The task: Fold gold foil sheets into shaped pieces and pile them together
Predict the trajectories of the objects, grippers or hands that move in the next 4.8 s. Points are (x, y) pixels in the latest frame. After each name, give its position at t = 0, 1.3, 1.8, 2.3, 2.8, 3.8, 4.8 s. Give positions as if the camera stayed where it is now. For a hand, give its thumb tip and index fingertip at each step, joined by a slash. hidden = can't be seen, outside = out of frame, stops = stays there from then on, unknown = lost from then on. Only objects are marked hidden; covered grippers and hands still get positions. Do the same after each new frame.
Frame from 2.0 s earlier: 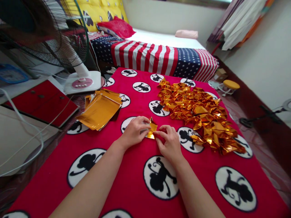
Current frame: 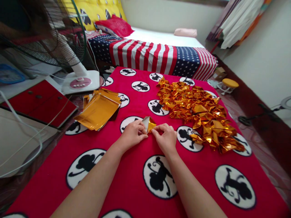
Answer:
left hand: (147, 136)/(147, 137) (146, 135)/(146, 138) (148, 133)/(146, 133) (149, 133)/(149, 132) (148, 133)/(150, 129) (137, 127)/(143, 127) (148, 130)/(150, 132)
right hand: (153, 129)/(154, 131) (151, 130)/(154, 131) (151, 130)/(154, 131) (153, 128)/(155, 130) (153, 132)/(151, 133) (152, 129)/(147, 127) (153, 127)/(149, 128)

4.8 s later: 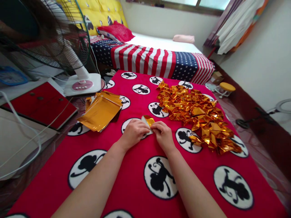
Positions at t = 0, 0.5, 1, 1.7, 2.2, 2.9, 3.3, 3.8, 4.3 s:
left hand: (149, 132)/(151, 134) (149, 135)/(150, 137) (149, 132)/(149, 133) (149, 131)/(147, 131) (148, 131)/(150, 129) (148, 129)/(150, 130) (147, 130)/(150, 130) (139, 125)/(145, 124) (137, 125)/(138, 123)
right hand: (154, 128)/(149, 129) (155, 132)/(150, 133) (154, 132)/(149, 132) (155, 134)/(151, 133) (156, 134)/(153, 133) (155, 131)/(150, 133) (152, 133)/(150, 132) (154, 132)/(148, 133) (158, 130)/(152, 133)

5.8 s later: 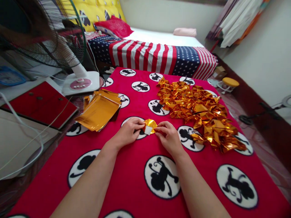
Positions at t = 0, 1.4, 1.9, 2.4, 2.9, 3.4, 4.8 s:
left hand: (141, 129)/(148, 129) (144, 127)/(148, 126) (146, 122)/(146, 125) (146, 121)/(146, 123) (147, 121)/(146, 121) (148, 121)/(146, 121) (148, 125)/(148, 120)
right hand: (156, 132)/(153, 130) (158, 128)/(155, 128) (158, 128)/(157, 129) (159, 127)/(158, 128) (159, 126)/(159, 128) (159, 127)/(159, 129) (155, 124)/(153, 124)

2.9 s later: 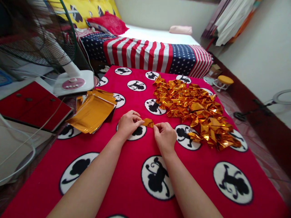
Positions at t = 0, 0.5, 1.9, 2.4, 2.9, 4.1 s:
small folded gold foil sheet: (148, 123) (149, 123) (142, 123) (143, 124) (143, 125) (144, 129)
left hand: (143, 121)/(142, 121) (145, 121)/(143, 121) (145, 125)/(144, 119) (146, 127)/(145, 123) (146, 127)/(145, 123) (146, 127)/(145, 128)
right hand: (156, 126)/(155, 128) (156, 126)/(156, 128) (151, 124)/(150, 124) (147, 127)/(147, 123) (146, 127)/(145, 125) (148, 128)/(148, 131)

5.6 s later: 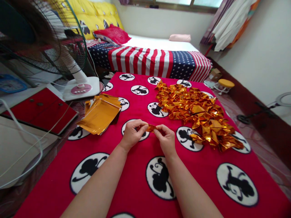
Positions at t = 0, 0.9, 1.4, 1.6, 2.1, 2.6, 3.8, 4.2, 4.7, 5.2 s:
small folded gold foil sheet: (151, 128) (153, 133) (154, 134) (155, 134) (155, 134) (156, 133) (148, 132) (148, 133) (147, 130) (149, 125)
left hand: (148, 125)/(149, 127) (151, 128)/(151, 131) (152, 129)/(152, 133) (153, 130)/(150, 134) (153, 130)/(146, 136) (141, 120)/(141, 130) (151, 127)/(149, 129) (152, 129)/(150, 131) (147, 125)/(146, 126) (151, 129)/(148, 126)
right hand: (155, 129)/(154, 130) (154, 129)/(154, 129) (155, 129)/(154, 132) (156, 128)/(155, 132) (156, 129)/(155, 132) (159, 128)/(158, 131) (152, 130)/(151, 132) (152, 131)/(151, 134) (155, 129)/(162, 140) (159, 127)/(158, 132)

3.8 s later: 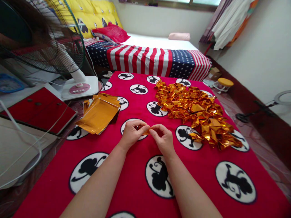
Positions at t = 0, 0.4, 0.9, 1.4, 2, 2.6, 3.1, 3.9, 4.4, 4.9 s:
small folded gold foil sheet: (147, 131) (147, 133) (146, 129) (148, 125) (151, 125) (151, 125) (149, 125) (156, 126) (151, 126) (150, 129)
left hand: (150, 127)/(148, 128) (151, 128)/(150, 131) (146, 124)/(146, 126) (150, 128)/(148, 125) (147, 123)/(148, 127) (148, 124)/(148, 124) (149, 126)/(149, 121) (148, 130)/(156, 124) (147, 127)/(148, 121) (143, 128)/(142, 130)
right hand: (151, 130)/(150, 131) (151, 130)/(151, 134) (155, 128)/(161, 139) (158, 126)/(157, 131) (158, 125)/(158, 132) (155, 127)/(155, 124) (156, 126)/(155, 125) (156, 128)/(159, 122) (159, 128)/(158, 127) (158, 128)/(156, 130)

